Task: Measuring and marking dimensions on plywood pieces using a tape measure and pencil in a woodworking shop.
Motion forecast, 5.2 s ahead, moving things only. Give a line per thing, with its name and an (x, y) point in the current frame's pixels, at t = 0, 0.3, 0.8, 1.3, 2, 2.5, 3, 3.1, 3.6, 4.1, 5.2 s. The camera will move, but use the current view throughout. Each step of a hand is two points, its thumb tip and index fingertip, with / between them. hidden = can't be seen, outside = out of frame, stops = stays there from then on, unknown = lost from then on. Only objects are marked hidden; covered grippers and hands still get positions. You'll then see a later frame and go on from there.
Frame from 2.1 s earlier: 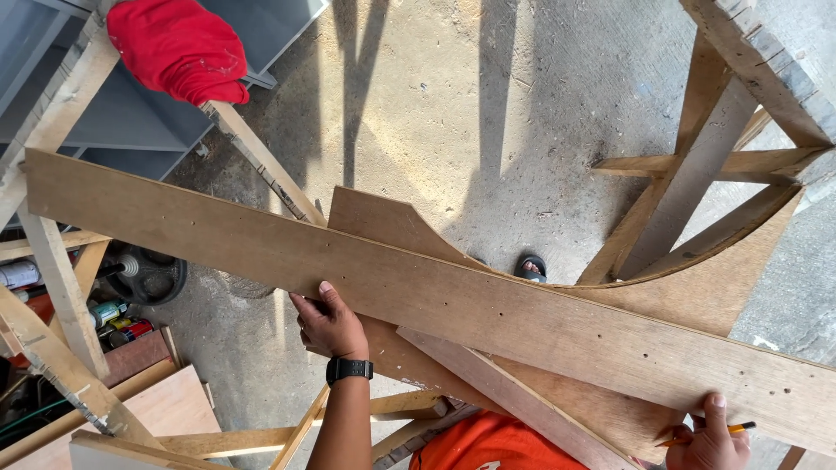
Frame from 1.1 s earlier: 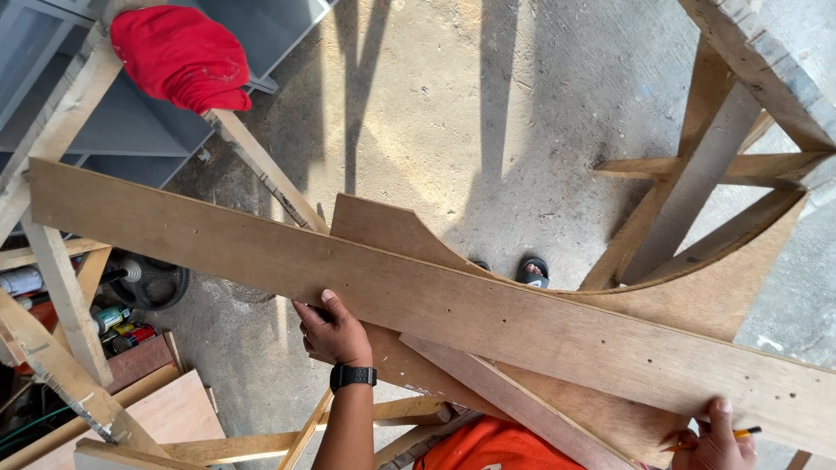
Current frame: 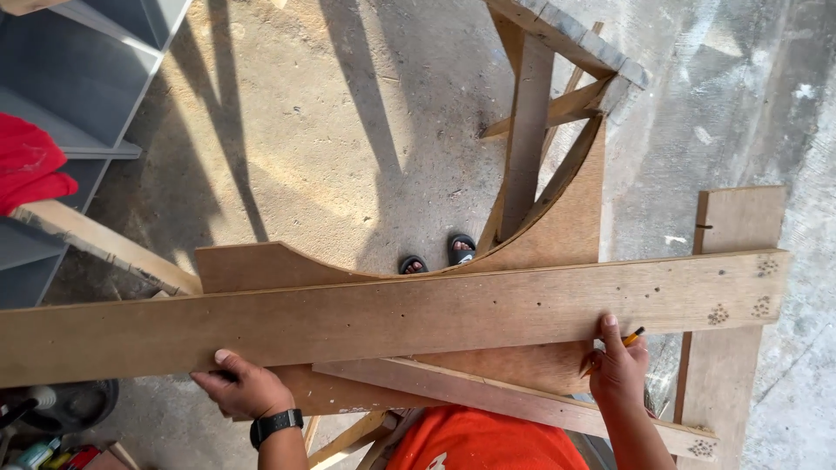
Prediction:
long wooden T-square guide with diagonal brace: (404, 316) (409, 317) (415, 316) (405, 315) (379, 318) (384, 314) (307, 317) (306, 313) (310, 308) (313, 314) (341, 314)
orange pencil: (622, 345) (629, 346) (631, 344) (622, 343) (625, 343) (610, 308) (226, 270) (217, 274) (266, 268) (250, 274) (389, 269)
left hand: (217, 357)/(216, 362) (222, 355)/(210, 366) (228, 355)/(204, 362) (219, 358)/(212, 361) (238, 348)/(221, 336) (411, 318)/(305, 323) stops
right hand: (610, 316)/(616, 333) (616, 314)/(615, 334) (619, 310)/(618, 340) (613, 316)/(616, 329) (613, 315)/(617, 329) (638, 273)/(576, 292) (225, 271)/(225, 274) (216, 274)/(215, 279) (271, 259)/(280, 266) (253, 270)/(262, 273) (397, 264)/(422, 268)

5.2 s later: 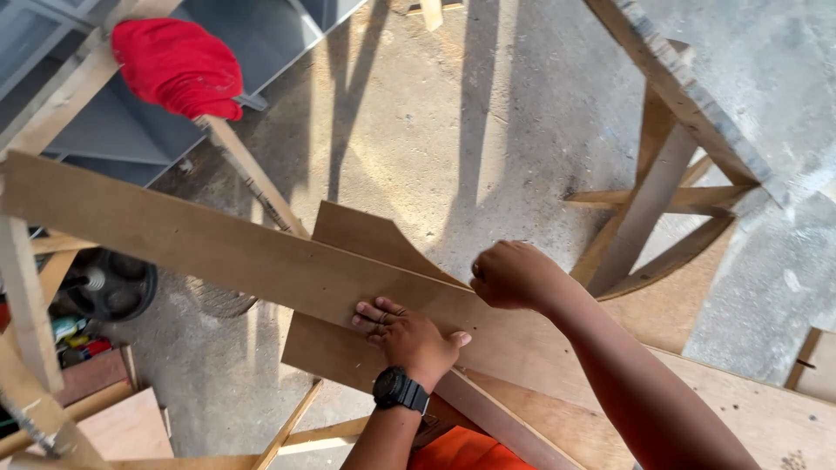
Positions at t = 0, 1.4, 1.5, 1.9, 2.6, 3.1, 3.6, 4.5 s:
long wooden T-square guide with diagonal brace: (405, 305) (465, 326) (465, 324) (472, 328) (392, 297) (410, 311) (473, 323) (470, 345)
orange pencil: (473, 281) (709, 355) (671, 340) (525, 285) (291, 198) (435, 260) hidden hidden
left hand: (468, 336)/(375, 300) (462, 338)/(371, 296) (459, 332)/(367, 297) (467, 335)/(374, 296) (458, 329)/(379, 291) (462, 335)/(375, 298) (467, 329)/(373, 293) outside/(429, 453)
right hand: (481, 278)/(504, 291) (710, 352)/(703, 347) (757, 355)/(742, 356) (661, 324)/(668, 342) (285, 202)/(301, 210) (430, 253)/(430, 265) (790, 349)/(797, 347) outside

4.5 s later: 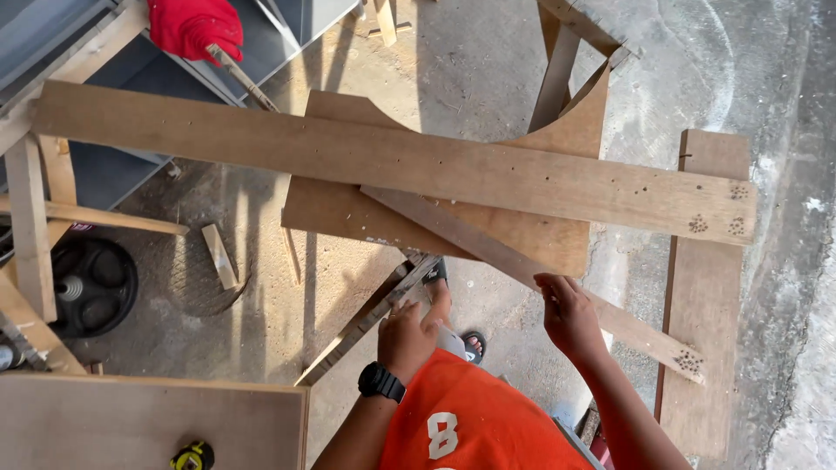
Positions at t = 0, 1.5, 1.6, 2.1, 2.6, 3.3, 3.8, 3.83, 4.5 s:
long wooden T-square guide with diagonal brace: (438, 167) (492, 98) (526, 75) outside outside outside outside outside outside
orange pencil: hidden hidden hidden (766, 205) (832, 210) outside (828, 53) (828, 48) hidden
left hand: (438, 322)/(419, 304) (451, 241)/(436, 215) (456, 236)/(437, 216) (510, 209)/(483, 181) (504, 203)/(484, 181) (519, 172)/(493, 184) (678, 33)/(634, 50) (694, 10)/(649, 30) outside
right hand: (546, 289)/(537, 282) (579, 254)/(577, 231) (613, 245)/(609, 220) (758, 217)/(786, 214) (802, 221)/(835, 219) (819, 131)/outside (805, 68)/(798, 51) (804, 64)/(796, 47) (761, 10)/outside

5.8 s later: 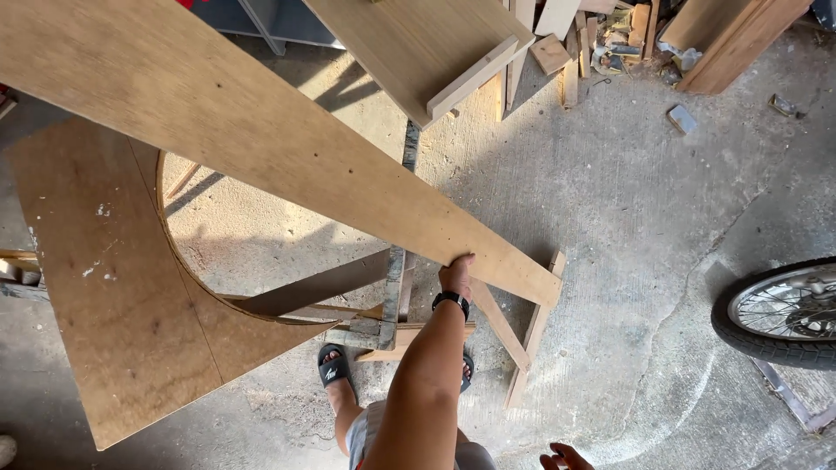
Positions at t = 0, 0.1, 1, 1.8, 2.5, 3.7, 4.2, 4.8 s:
long wooden T-square guide with diagonal brace: (392, 205) (391, 209) (422, 233) stops
orange pencil: hidden hidden hidden (181, 420) (216, 421) (128, 468) (150, 459) (144, 454)
left hand: (473, 255)/(463, 253) (473, 260)/(462, 256) (399, 403)/(399, 400) outside outside/(70, 434) outside/(59, 462) outside/(49, 455) (12, 404)/(70, 369)

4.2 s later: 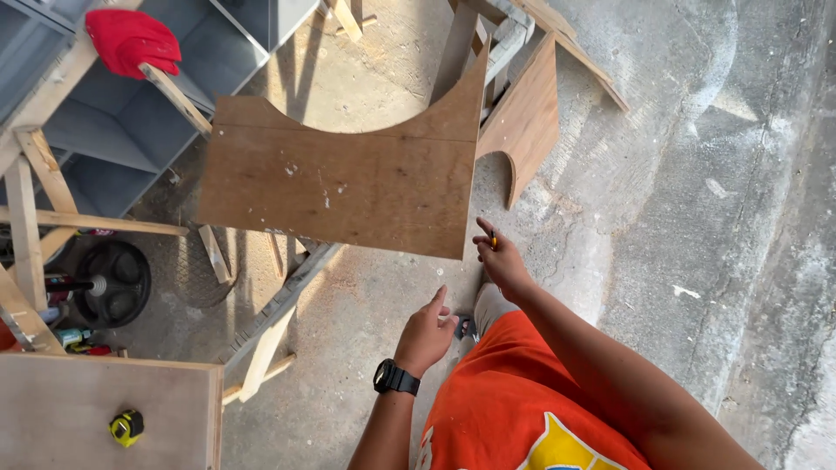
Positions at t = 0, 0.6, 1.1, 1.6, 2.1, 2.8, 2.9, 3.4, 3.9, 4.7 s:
orange pencil: (494, 242) (487, 243) (451, 317) (442, 292) (462, 271) (488, 241) (487, 249) (489, 253) (492, 209) (492, 178)
left hand: (456, 319)/(443, 288) (392, 278)/(393, 242) (358, 286)/(386, 245) (340, 291)/(362, 249) (326, 289)/(336, 243) (348, 286)/(335, 240) (351, 287)/(337, 241) (358, 288)/(337, 243) (364, 283)/(339, 243) (372, 276)/(340, 245)
right hand: (482, 245)/(478, 219) (474, 251)/(470, 216) (436, 313)/(458, 285) (428, 291)/(449, 261) (453, 270)/(460, 248) (474, 243)/(474, 215) (474, 248)/(475, 221) (475, 248)/(476, 224) (478, 208)/(475, 185) (481, 182)/(479, 154)

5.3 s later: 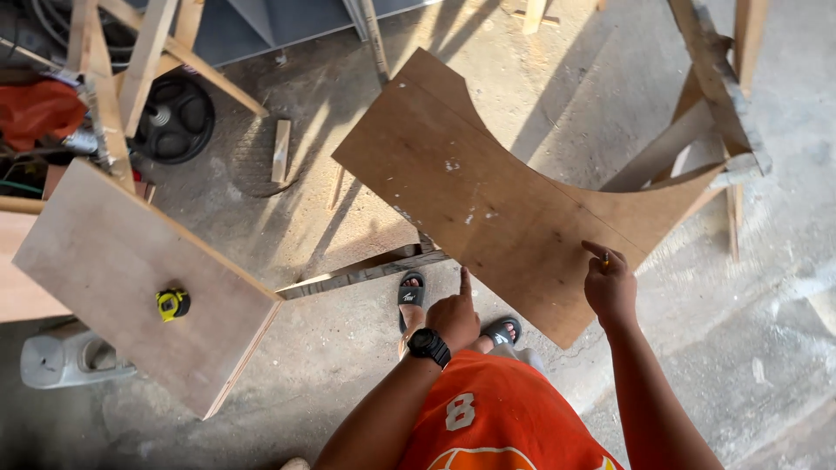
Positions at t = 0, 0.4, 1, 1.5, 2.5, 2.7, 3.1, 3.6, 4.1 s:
orange pencil: (606, 262) (524, 241) (399, 218) (342, 236) (457, 276) (511, 313) (589, 305) (681, 308) (660, 286)
yellow and black tape measure: (172, 304) (172, 304) (172, 304) (172, 304) (406, 274) (469, 291) (513, 271) (499, 181) (497, 148)
left hand: (473, 312)/(459, 270) (438, 310)/(421, 277) (332, 296)/(318, 270) (252, 286)/(242, 274) (417, 281)/(427, 243) (484, 299)/(487, 269) (533, 278)/(532, 262) (514, 184)/(508, 189) (499, 155)/(496, 157)
right hand: (596, 261)/(584, 241) (516, 243)/(501, 228) (401, 222)/(392, 194) (335, 233)/(325, 228) (426, 271)/(422, 268) (484, 292)/(480, 284) (563, 288)/(565, 281) (666, 275)/(669, 279) (642, 262)/(646, 260)

